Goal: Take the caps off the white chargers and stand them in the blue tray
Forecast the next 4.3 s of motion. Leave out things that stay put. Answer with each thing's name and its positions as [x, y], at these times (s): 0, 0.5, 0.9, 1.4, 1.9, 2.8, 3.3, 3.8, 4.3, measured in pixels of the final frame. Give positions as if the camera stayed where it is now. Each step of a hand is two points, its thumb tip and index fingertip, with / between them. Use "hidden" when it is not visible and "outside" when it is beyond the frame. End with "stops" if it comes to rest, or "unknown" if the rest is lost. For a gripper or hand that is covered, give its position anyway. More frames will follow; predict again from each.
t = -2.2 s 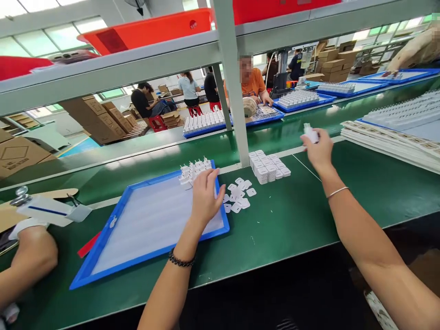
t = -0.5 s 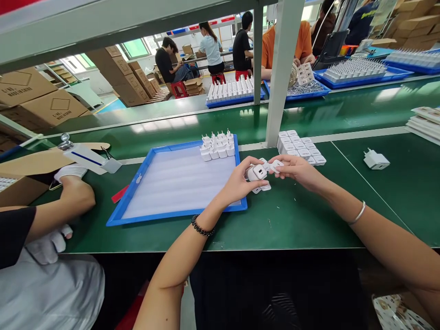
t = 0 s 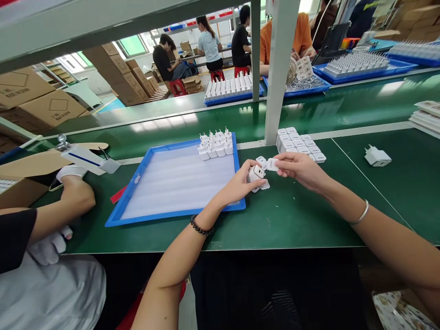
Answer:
white charger: [256, 173] [259, 177] [260, 179] stops
white square charger cap: [272, 164] [269, 174] [267, 177] [267, 177] [268, 176] [268, 178] stops
left hand: [269, 181]/[261, 169] [273, 187]/[264, 171] [277, 190]/[267, 174] [278, 190]/[267, 174] [278, 190]/[267, 174] [277, 192]/[269, 175] stops
right hand: [272, 163]/[271, 163] [271, 171]/[275, 176] [270, 173]/[274, 179] [270, 173]/[272, 178] [270, 175]/[271, 174] [270, 177]/[270, 174] [269, 177]/[277, 174] [268, 178]/[277, 177] [268, 179]/[277, 178]

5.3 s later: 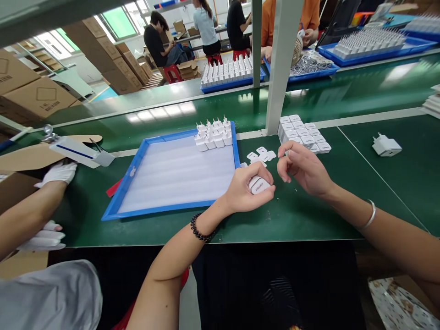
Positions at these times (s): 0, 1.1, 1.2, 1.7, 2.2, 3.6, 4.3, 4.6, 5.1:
white charger: [258, 185] [194, 138] [203, 141] [226, 137] hidden [228, 144] stops
white charger: [386, 146] [386, 146] [386, 146] [381, 128] [376, 110] [255, 164] [258, 160] [261, 165] [264, 165]
white square charger cap: hidden hidden hidden hidden hidden [269, 173] [278, 157] [271, 162] [275, 165]
left hand: [278, 189]/[266, 186] [203, 144]/[193, 132] [208, 148]/[203, 135] [225, 145]/[228, 130] [258, 152]/[259, 139] [265, 173]/[261, 160] [268, 169]/[263, 156] [272, 170]/[268, 160] [276, 175]/[272, 162]
right hand: [286, 153]/[283, 159] [295, 138]/[289, 150] [302, 132]/[295, 145] [374, 107]/[387, 103] [361, 120]/[372, 109] [266, 179]/[273, 171] [276, 154]/[278, 154] [276, 160]/[275, 155] [278, 164]/[277, 157]

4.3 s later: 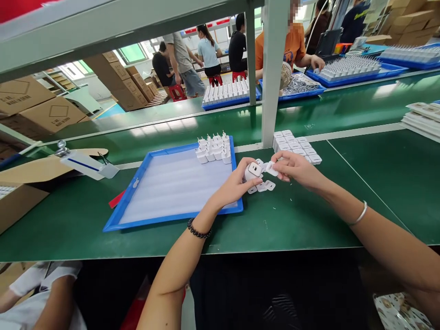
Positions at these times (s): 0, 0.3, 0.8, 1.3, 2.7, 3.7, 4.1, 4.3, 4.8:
white charger: [253, 171] [256, 176] [258, 176] [254, 173] [260, 176] [261, 178] stops
white square charger cap: [272, 169] [265, 173] [268, 175] [272, 164] [264, 174] [264, 177] stops
left hand: [263, 180]/[259, 168] [266, 181]/[262, 171] [270, 185]/[267, 173] [265, 181]/[259, 171] [268, 184]/[270, 169] [269, 185]/[270, 169] stops
right hand: [269, 166]/[272, 166] [268, 172]/[268, 167] [271, 175]/[270, 169] [273, 167]/[271, 160] [266, 176]/[263, 169] [264, 177]/[264, 170] [264, 178]/[267, 169] [264, 178]/[268, 170] [263, 180]/[272, 171]

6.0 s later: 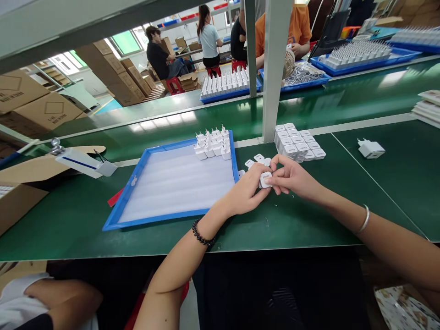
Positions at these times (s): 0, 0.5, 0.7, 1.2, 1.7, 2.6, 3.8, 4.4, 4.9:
white charger: [265, 181] [277, 168] [276, 168] [265, 178] [264, 180] [263, 183] [256, 187] [262, 183] [267, 179]
white square charger cap: [266, 180] [269, 168] [267, 170] [266, 178] [265, 179] [265, 183] [257, 186] [263, 181] [269, 179]
left hand: [271, 188]/[275, 177] [271, 175]/[270, 166] [273, 174]/[271, 167] [273, 188]/[273, 176] [273, 187]/[275, 176] [272, 201]/[275, 180] [272, 182]/[266, 190] [274, 188]/[274, 180] [276, 185]/[281, 179]
right hand: [264, 180]/[274, 171] [265, 179]/[273, 161] [264, 179]/[273, 162] [262, 179]/[272, 172] [266, 166]/[273, 173] [273, 175]/[278, 176] [269, 178]/[273, 185] [269, 171]/[273, 177] [272, 167]/[276, 175]

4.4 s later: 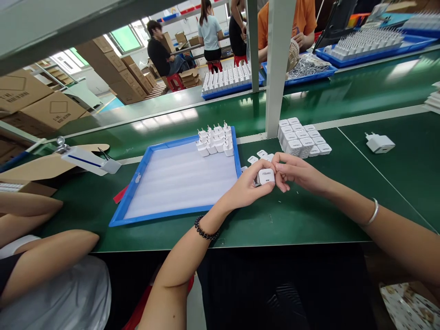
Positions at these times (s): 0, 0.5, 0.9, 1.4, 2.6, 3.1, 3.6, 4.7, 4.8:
white charger: [265, 178] [271, 174] [262, 175] [258, 175] [216, 146] [220, 152] stops
white charger: [379, 143] [379, 143] [379, 143] [379, 143] [379, 143] [379, 143] hidden [251, 164] [252, 164]
white square charger cap: [267, 177] [272, 174] [262, 175] [258, 174] hidden hidden hidden hidden hidden
left hand: [278, 183]/[277, 176] [279, 181]/[285, 174] [270, 170]/[270, 176] [275, 177]/[267, 173] [218, 155]/[217, 148] [217, 148]/[211, 132] [253, 162]/[256, 160] [254, 170]/[253, 159] [256, 170]/[256, 159]
right hand: [273, 166]/[276, 173] [276, 162]/[279, 170] [275, 165]/[276, 174] [273, 168]/[273, 178] [263, 180]/[266, 186] [292, 141]/[290, 144] unknown

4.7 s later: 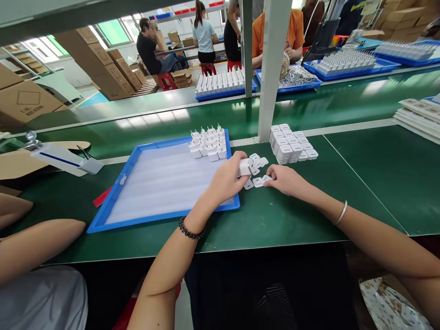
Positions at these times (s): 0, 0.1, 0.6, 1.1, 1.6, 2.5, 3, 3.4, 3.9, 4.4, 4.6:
white charger: [245, 167] [246, 167] [253, 170] [256, 175] [260, 176] stops
white square charger cap: [267, 180] [268, 181] [272, 166] [270, 170] [273, 171] [269, 175] stops
left hand: [247, 173]/[247, 163] [250, 174]/[249, 162] [260, 177]/[258, 165] [268, 184]/[265, 170] [267, 183]/[265, 171] [272, 187]/[269, 171] [273, 186]/[270, 171] [274, 187]/[270, 171] [274, 188]/[271, 175] stops
right hand: [265, 184]/[268, 179] [266, 185]/[269, 180] [271, 162]/[271, 168] [271, 170]/[266, 163] [273, 167]/[266, 164] [270, 175]/[265, 170] [271, 174]/[265, 168] [270, 175]/[264, 169] [268, 177]/[265, 163] [267, 179]/[263, 167] [266, 178]/[263, 166]

